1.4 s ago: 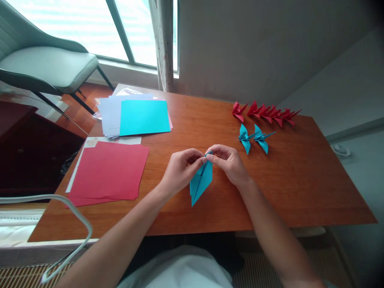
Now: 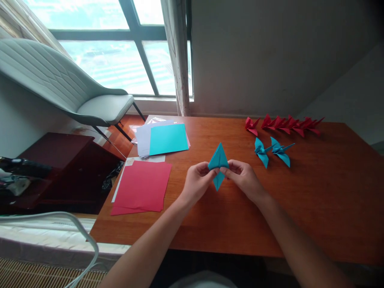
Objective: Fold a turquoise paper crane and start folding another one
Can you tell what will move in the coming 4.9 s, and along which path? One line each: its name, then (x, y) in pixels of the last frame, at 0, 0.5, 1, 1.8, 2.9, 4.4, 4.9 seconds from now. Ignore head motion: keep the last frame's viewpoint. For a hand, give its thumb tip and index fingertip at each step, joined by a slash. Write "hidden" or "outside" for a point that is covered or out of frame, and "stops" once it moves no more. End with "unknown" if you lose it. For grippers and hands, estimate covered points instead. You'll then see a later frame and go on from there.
partly folded turquoise paper crane: (218, 165) (222, 163) (230, 160) (218, 164) (225, 165) (217, 161) (219, 173)
left hand: (224, 170)/(219, 172) (230, 175)/(224, 177) (230, 174)/(224, 179) (225, 169)/(224, 174) (232, 177)/(228, 184) (210, 158)/(206, 160) (211, 184)/(221, 178)
right hand: (219, 170)/(219, 171) (219, 170)/(216, 167) (227, 163)/(229, 167) (220, 166)/(219, 171) (219, 171)/(223, 174) (232, 159)/(234, 163) (230, 169)/(234, 173)

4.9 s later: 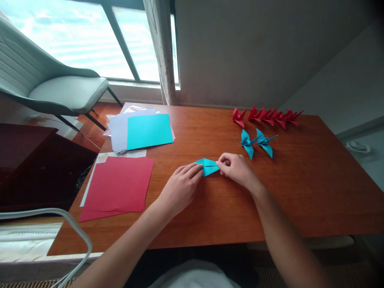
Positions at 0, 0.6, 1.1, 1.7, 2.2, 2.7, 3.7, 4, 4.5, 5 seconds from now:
partly folded turquoise paper crane: (205, 167) (202, 182) (204, 183) stops
left hand: (197, 179)/(207, 173) (194, 199)/(203, 188) (200, 195)/(201, 192) (198, 193)/(203, 190) (198, 190)/(203, 188) (200, 186)/(204, 188) stops
right hand: (217, 163)/(221, 167) (210, 193)/(203, 189) (212, 192)/(206, 192) (213, 193)/(207, 191) (210, 191)/(206, 191) (211, 187)/(210, 191) (210, 186)/(209, 189) (210, 187)/(210, 190) (209, 186)/(209, 189) (217, 187)/(212, 187)

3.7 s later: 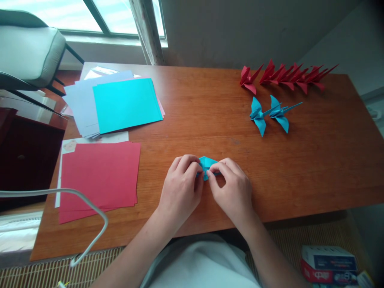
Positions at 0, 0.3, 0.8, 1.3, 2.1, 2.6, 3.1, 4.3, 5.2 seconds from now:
left hand: (199, 172)/(203, 177) (200, 171)/(203, 175) (199, 171)/(204, 174) (200, 171)/(204, 174) (189, 175)/(205, 171) (198, 172)/(204, 170) (188, 175)/(206, 169) (194, 179)/(207, 177) (205, 184)/(203, 178)
right hand: (211, 172)/(211, 176) (212, 172)/(211, 176) (211, 172)/(211, 175) (220, 173)/(214, 172) (215, 172)/(211, 172) (219, 174)/(216, 174) (225, 177)/(221, 177) (212, 171)/(206, 164) (211, 183)/(206, 177)

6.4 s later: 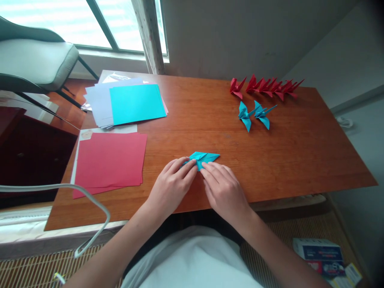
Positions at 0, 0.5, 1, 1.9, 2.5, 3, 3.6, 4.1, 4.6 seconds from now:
left hand: (193, 174)/(198, 168) (190, 172)/(196, 166) (194, 172)/(200, 169) (194, 169)/(198, 168) (197, 165)/(198, 165) (197, 162)/(196, 166) stops
right hand: (208, 180)/(199, 170) (204, 172)/(199, 170) (206, 170)/(199, 168) (205, 168)/(201, 168) (206, 165)/(203, 167) (206, 162)/(204, 166) stops

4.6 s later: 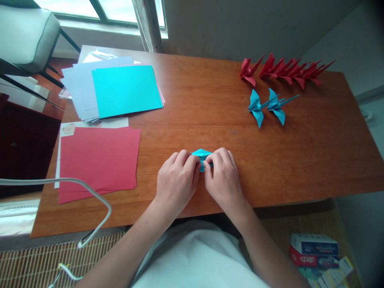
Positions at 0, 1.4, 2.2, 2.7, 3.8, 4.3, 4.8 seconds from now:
partly folded turquoise paper crane: (202, 159) (203, 160) (202, 160) (202, 161) (200, 167) (205, 174) (205, 174)
left hand: (198, 162)/(195, 166) (200, 162)/(196, 165) (194, 164)/(197, 164) (187, 168)/(195, 167) (191, 192)/(201, 190) (192, 187)/(202, 177) (198, 186)/(205, 177)
right hand: (207, 161)/(206, 167) (216, 166)/(210, 166) (209, 163)/(208, 167) (214, 164)/(211, 162) (219, 173)/(210, 175) (221, 187)/(211, 188) (215, 177)/(208, 171)

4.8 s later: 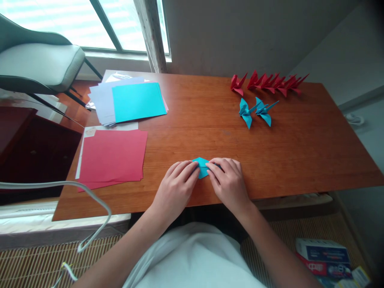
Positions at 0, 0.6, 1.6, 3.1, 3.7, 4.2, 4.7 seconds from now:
left hand: (196, 177)/(202, 170) (196, 178)/(200, 173) (196, 170)/(198, 171) (195, 168)/(198, 171) (196, 168)/(198, 173) (197, 169)/(200, 171) (199, 169)/(201, 171)
right hand: (210, 171)/(205, 165) (207, 178)/(201, 175) (207, 170)/(206, 172) (206, 170)/(207, 173) (207, 170)/(206, 173) (206, 169)/(206, 172) (208, 171)/(204, 170)

